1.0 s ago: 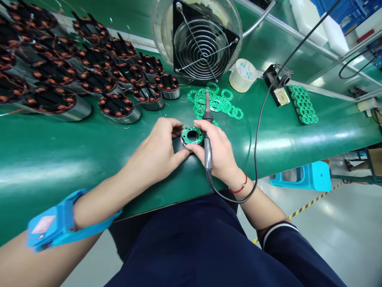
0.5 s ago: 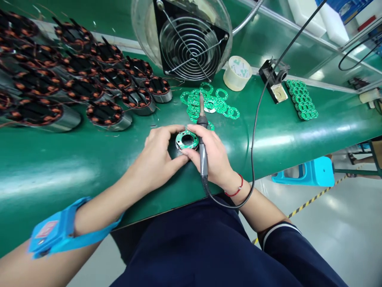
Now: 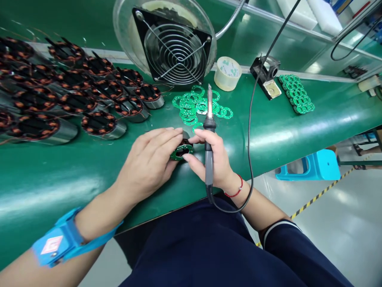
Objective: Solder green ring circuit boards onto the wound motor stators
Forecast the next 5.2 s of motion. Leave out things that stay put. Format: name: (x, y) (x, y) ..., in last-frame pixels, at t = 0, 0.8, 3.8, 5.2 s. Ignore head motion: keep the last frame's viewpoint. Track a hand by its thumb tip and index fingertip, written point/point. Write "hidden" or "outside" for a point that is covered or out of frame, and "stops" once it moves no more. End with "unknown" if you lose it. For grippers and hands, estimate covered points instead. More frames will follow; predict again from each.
grey soldering iron: (209, 140) (217, 146) (209, 146) (208, 129)
stator with green ring board: (182, 148) outside (68, 12) hidden
copper-wound motor stator: hidden hidden (99, 122) (165, 142)
left hand: (173, 152)/(184, 133) (19, 187)/outside outside (170, 151)/(170, 131)
right hand: (185, 154)/(190, 131) (202, 146)/(201, 132) (203, 139)/(193, 133) (198, 134)/(193, 117)

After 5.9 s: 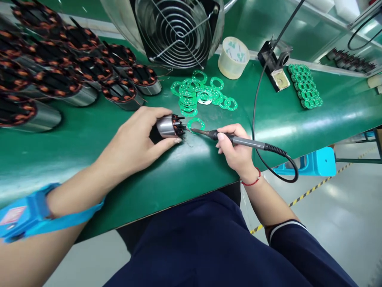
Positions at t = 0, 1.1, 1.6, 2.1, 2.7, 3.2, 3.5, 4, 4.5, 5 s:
grey soldering iron: (234, 140) (228, 140) (221, 137) (211, 140) (191, 130) (208, 145) (216, 141) (213, 144) (209, 136) (196, 136)
copper-wound motor stator: (170, 127) (172, 128) (168, 138) (179, 145) (181, 142) (185, 148) (187, 147) (189, 145) (189, 142) (176, 140)
green ring circuit board: (196, 125) (196, 125) (200, 125) (199, 144) (195, 142) (192, 141) (191, 142) (189, 143) (189, 138) (181, 137)
left hand: (181, 136)/(173, 115) (181, 137)/(175, 117) (180, 144)/(172, 123) (182, 154)/(189, 135) (186, 145)/(189, 139) (193, 150)/(195, 134) (194, 148)/(198, 136) (192, 149)/(198, 136) (187, 150)/(185, 127) (172, 130)/(173, 135)
right hand: (216, 132)/(216, 133) (212, 133)/(209, 117) (200, 128)/(203, 113) (190, 152)/(189, 124) (188, 137)/(170, 122) (197, 152)/(187, 129) (202, 146)/(197, 123) (202, 147)/(195, 128) (197, 147)/(186, 124) (172, 147)/(169, 124)

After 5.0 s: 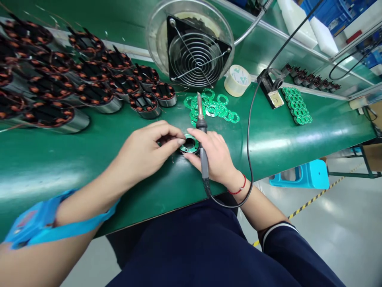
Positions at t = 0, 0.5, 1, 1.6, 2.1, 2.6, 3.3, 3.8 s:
grey soldering iron: (203, 143) (208, 153) (226, 156) (205, 141) (203, 143) (203, 153) (226, 156) (197, 144)
left hand: (184, 137)/(183, 142) (178, 139)/(176, 143) (175, 140)/(174, 144) (182, 142)/(181, 139) (179, 138)/(183, 141) (180, 138)/(177, 142) (175, 135)/(172, 141) (175, 135)/(171, 141)
right hand: (182, 152)/(181, 132) (196, 149)/(185, 136) (215, 155)/(206, 147) (192, 150)/(186, 126) (185, 152)/(182, 128) (193, 150)/(178, 136) (211, 158)/(205, 147) (192, 153)/(176, 131)

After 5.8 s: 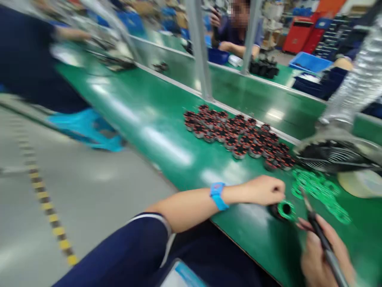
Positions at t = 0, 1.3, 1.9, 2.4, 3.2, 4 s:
grey soldering iron: (319, 233) (314, 229) (313, 233) (303, 237) (308, 228) (324, 234)
left hand: (281, 200)/(279, 201) (277, 196)/(271, 197) (283, 220)/(285, 196) (284, 219)/(289, 205) (283, 197)/(280, 199) (277, 217)/(287, 199)
right hand: (311, 239)/(319, 223) (288, 219)/(306, 203) (296, 218)/(308, 209) (283, 222)/(300, 209) (285, 214)/(301, 205) (303, 220)/(317, 208)

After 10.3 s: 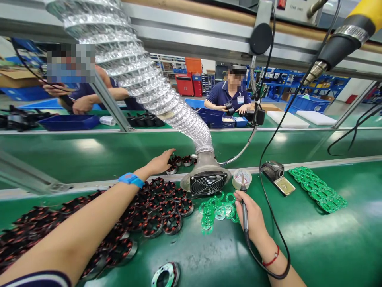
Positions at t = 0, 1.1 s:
left hand: (174, 164)/(175, 154) (139, 173)/(135, 169)

